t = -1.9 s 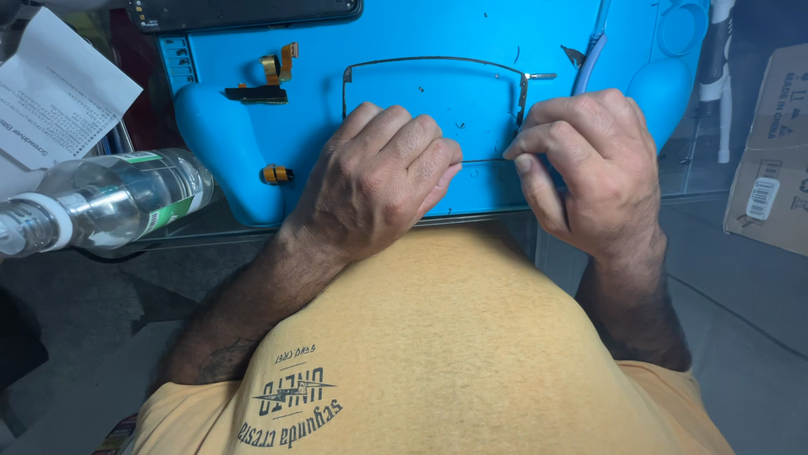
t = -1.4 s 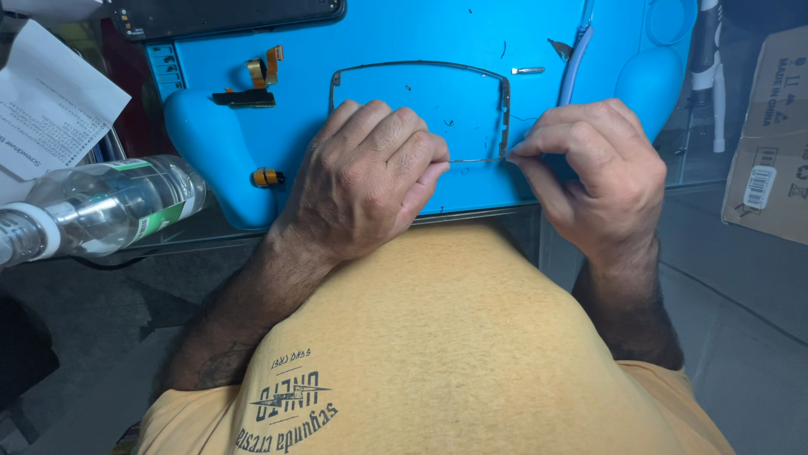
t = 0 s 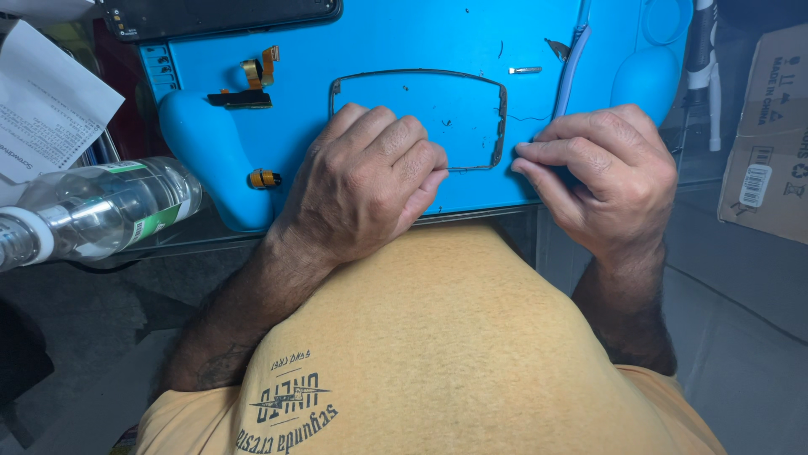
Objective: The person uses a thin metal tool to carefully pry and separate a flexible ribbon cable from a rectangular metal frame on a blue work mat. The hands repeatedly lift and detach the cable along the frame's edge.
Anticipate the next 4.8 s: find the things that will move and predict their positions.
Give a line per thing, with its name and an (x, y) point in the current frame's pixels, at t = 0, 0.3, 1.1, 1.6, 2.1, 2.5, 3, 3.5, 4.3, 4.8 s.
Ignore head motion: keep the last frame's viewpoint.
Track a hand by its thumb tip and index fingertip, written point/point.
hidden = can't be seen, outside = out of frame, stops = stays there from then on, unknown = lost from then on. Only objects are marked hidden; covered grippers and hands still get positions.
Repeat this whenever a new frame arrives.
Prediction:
thin black rectangular phone frame: (418, 119) (418, 118) (423, 111) (426, 108) stops
left hand: (448, 158)/(432, 166) (448, 158)/(431, 166) (503, 113)/(488, 117) (518, 102)/(515, 98) (511, 82)/(506, 88) (503, 76)/(497, 85) (501, 73)/(494, 78) (498, 65)/(491, 67) (483, 68)/(487, 74) (492, 159)/(487, 137)
right hand: (510, 153)/(526, 149) (510, 154)/(524, 145) (512, 146)/(513, 133) (517, 143)/(515, 129) (520, 139)/(515, 126) (521, 136)/(514, 125) (518, 137)/(513, 127) (512, 140)/(509, 129) (515, 142)/(514, 133) (531, 140)/(534, 145)

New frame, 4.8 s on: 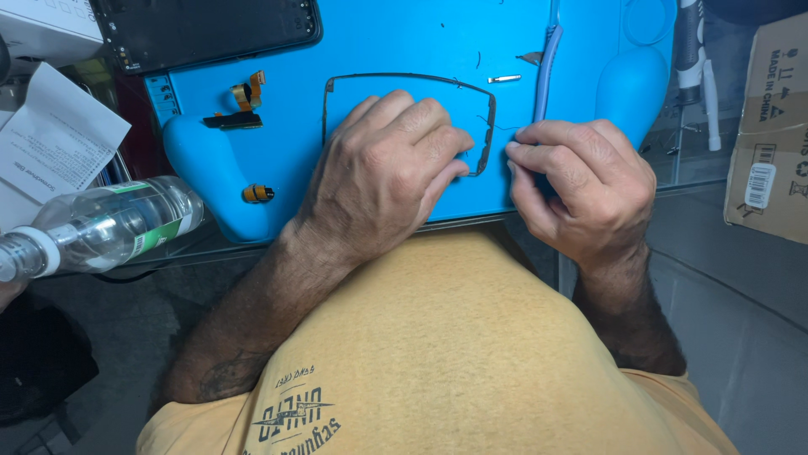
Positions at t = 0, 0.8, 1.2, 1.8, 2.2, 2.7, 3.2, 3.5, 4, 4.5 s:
thin black rectangular phone frame: (409, 124) (408, 121) (409, 125) (408, 124) (409, 122) (408, 117) (407, 114) (408, 113) (403, 114) (405, 107)
left hand: (473, 169)/(463, 149) (479, 175)/(484, 149) (478, 175)/(481, 152) (482, 142)/(473, 164) (470, 159)/(468, 155) (464, 174)/(466, 162) (461, 181)/(461, 175) (458, 187)/(459, 180) (455, 176)/(452, 180) (452, 176)/(452, 177)
right hand: (509, 149)/(511, 155) (502, 154)/(497, 150) (503, 153)/(497, 150) (513, 152)/(501, 154) (509, 150)/(499, 151) (506, 146)/(497, 142) (501, 146)/(495, 140) (501, 145)/(495, 141) (478, 163)/(486, 156) (476, 162)/(480, 160)

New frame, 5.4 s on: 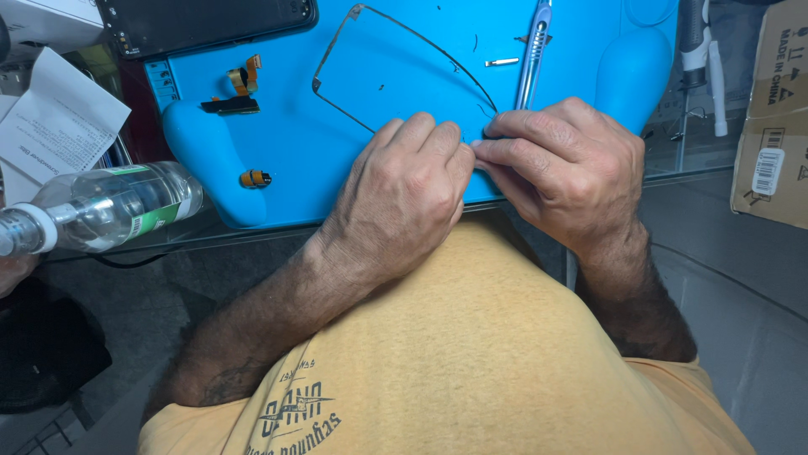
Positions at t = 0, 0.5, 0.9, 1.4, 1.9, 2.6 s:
thin black rectangular phone frame: (403, 91) (401, 102) (402, 104) (408, 90) (403, 97) (427, 83)
left hand: (450, 159)/(452, 177) (439, 181)/(440, 180) (450, 175)/(444, 184) (438, 179)/(435, 194) (433, 189)/(432, 199) (403, 192)/(398, 195)
right hand: (472, 146)/(481, 145) (469, 145)/(480, 149) (469, 142)/(485, 153) (469, 139)/(492, 158) (464, 148)/(491, 163) (474, 150)/(474, 164)

